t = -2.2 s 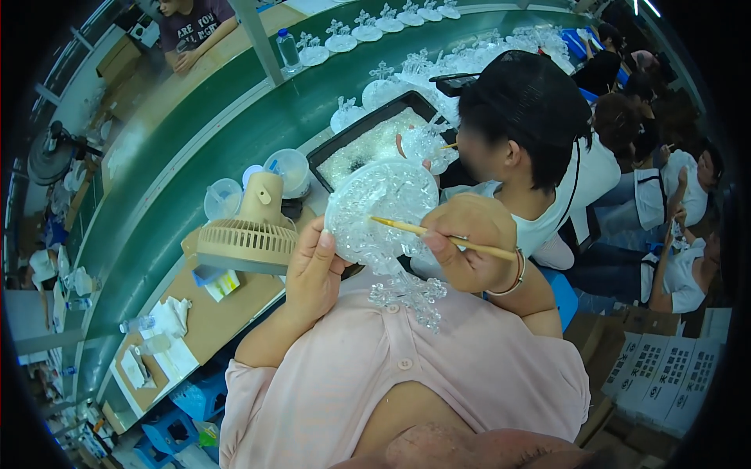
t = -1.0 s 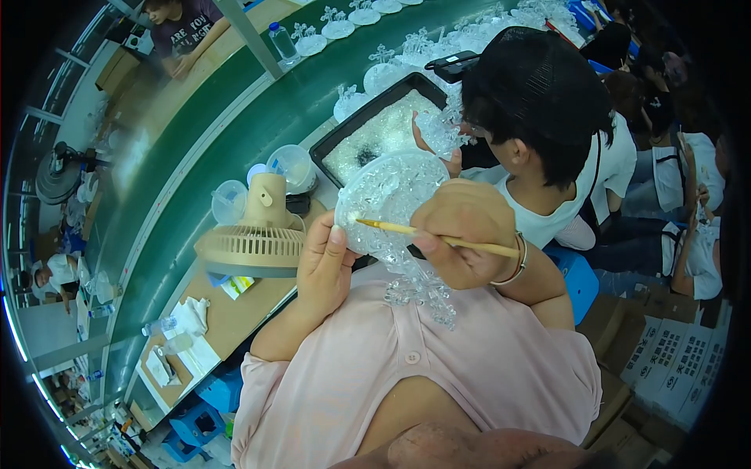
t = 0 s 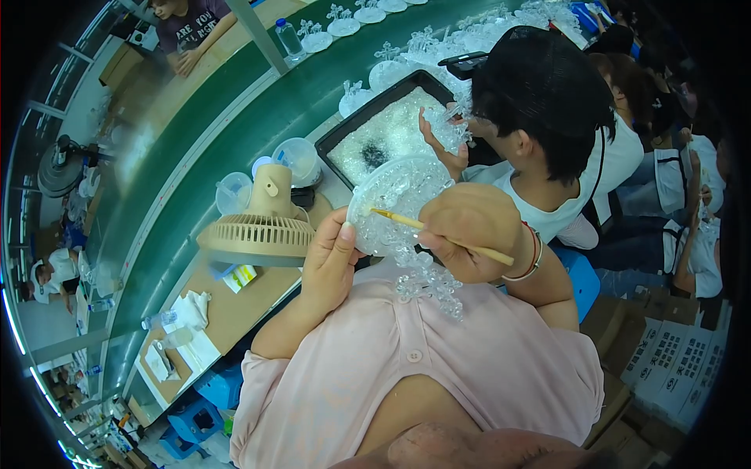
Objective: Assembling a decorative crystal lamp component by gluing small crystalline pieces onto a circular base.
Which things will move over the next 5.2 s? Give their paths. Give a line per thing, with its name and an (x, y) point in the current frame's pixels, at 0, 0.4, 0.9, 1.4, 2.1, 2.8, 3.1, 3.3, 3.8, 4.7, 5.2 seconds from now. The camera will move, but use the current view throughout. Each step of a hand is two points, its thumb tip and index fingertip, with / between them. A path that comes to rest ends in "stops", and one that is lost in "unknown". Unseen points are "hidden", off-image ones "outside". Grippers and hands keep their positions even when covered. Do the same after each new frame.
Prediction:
round crystal base with cross ornament: (400, 212) (395, 213) (378, 202) (373, 186) (383, 216) (381, 218) (378, 212) (356, 185) (365, 111) (359, 127) (361, 153)
thin wooden glue brush: (439, 234) (449, 240) (440, 214) (457, 170) (474, 252) (433, 231) (470, 210) (442, 180) (390, 156) (373, 161) hidden
left hand: (345, 225)/(364, 207) (337, 224)/(355, 205) (324, 219)/(340, 199) (326, 200)/(338, 178) (323, 222)/(341, 201) (322, 229)/(345, 209) (322, 220)/(341, 198) (311, 200)/(324, 180) (349, 109)/(354, 93) (353, 126)/(357, 101) (367, 289)/(408, 275)
right hand: (423, 237)/(431, 233) (431, 234)/(440, 233) (416, 212)/(428, 213) (439, 166)/(442, 166) (474, 257)/(481, 240) (434, 231)/(443, 229) (482, 222)/(473, 208) (441, 202)/(428, 179) (372, 155)/(376, 143) (360, 160)/(360, 157) (370, 158)/(378, 162)

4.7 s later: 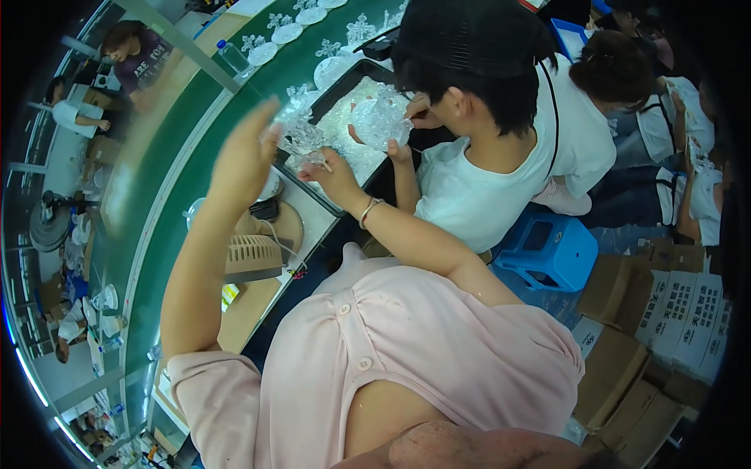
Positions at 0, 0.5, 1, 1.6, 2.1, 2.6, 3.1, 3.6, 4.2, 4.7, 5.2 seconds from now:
round crystal base with cross ornament: (298, 132) (312, 157) (309, 163) (322, 168) (328, 161) (324, 161) (309, 164) (302, 163) (303, 167) (310, 167) (308, 171)
thin wooden glue brush: (319, 163) hidden hidden (323, 130) (319, 131) (316, 124) (308, 122) (310, 125) (305, 136) stops
left hand: (275, 137)/(275, 111) (306, 292)/(339, 274) (303, 178)/(315, 148) (290, 277)/(293, 271) (284, 296)/(286, 283) (322, 411)/(346, 401) (330, 238)/(340, 228) (335, 187)/(322, 181) (324, 188)/(322, 185) (320, 192)/(329, 191) (332, 196)/(330, 191)
right hand: (305, 165)/(306, 162) (322, 159)/(331, 161) (312, 156)/(323, 159) (327, 149)/(340, 150) (325, 145)/(338, 144) (319, 143)/(335, 141) (302, 143)/(317, 144) (300, 144)/(314, 149) (298, 151)/(311, 159) (305, 148)/(315, 158) (308, 152)/(313, 158)

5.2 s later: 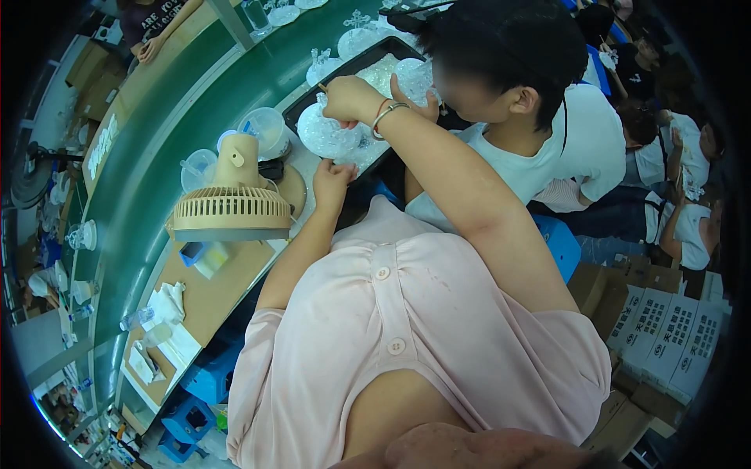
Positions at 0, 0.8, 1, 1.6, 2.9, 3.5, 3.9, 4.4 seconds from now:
round crystal base with cross ornament: (330, 130) (349, 162) (343, 160) (335, 157) (329, 147) (329, 152) (329, 156) (326, 164)
thin wooden glue brush: (333, 96) (380, 132) (433, 173) (423, 173) (388, 192) stops
left hand: (344, 162)/(341, 157) (304, 161)/(338, 144) (301, 157)/(330, 137) (295, 156)/(320, 136) (291, 147)/(314, 125) unknown
right hand: (333, 110)/(337, 117) (373, 178)/(370, 152) (439, 197)/(427, 177) (418, 176)/(416, 170) (379, 186)/(377, 184) (379, 179)/(379, 180) (374, 181)/(375, 177) (374, 187)/(376, 186)

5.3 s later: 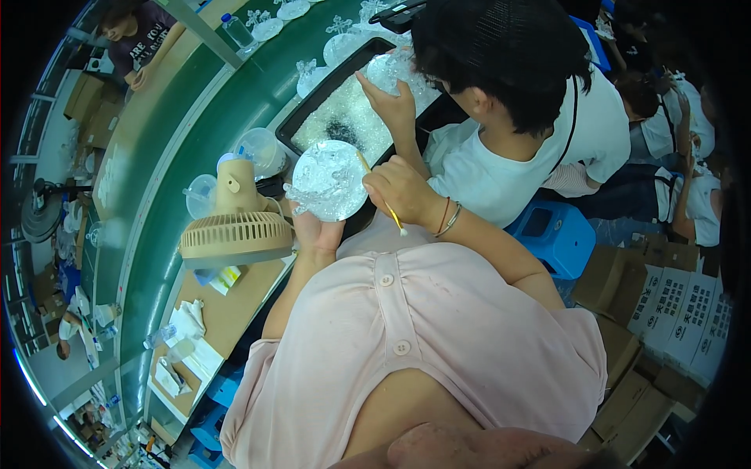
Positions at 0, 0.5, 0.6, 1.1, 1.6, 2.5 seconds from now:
thin wooden glue brush: (381, 192) (388, 186) (403, 169) (403, 183) (398, 196) (401, 184)
left hand: (291, 183)/(314, 164) (292, 188)/(319, 168) (291, 191)/(318, 170) (276, 194)/(306, 169) stops
right hand: (371, 191)/(372, 189) (379, 181)/(379, 182) (387, 164)/(384, 167) (374, 174)/(368, 187) (368, 199)/(370, 194) (366, 189)/(366, 191)

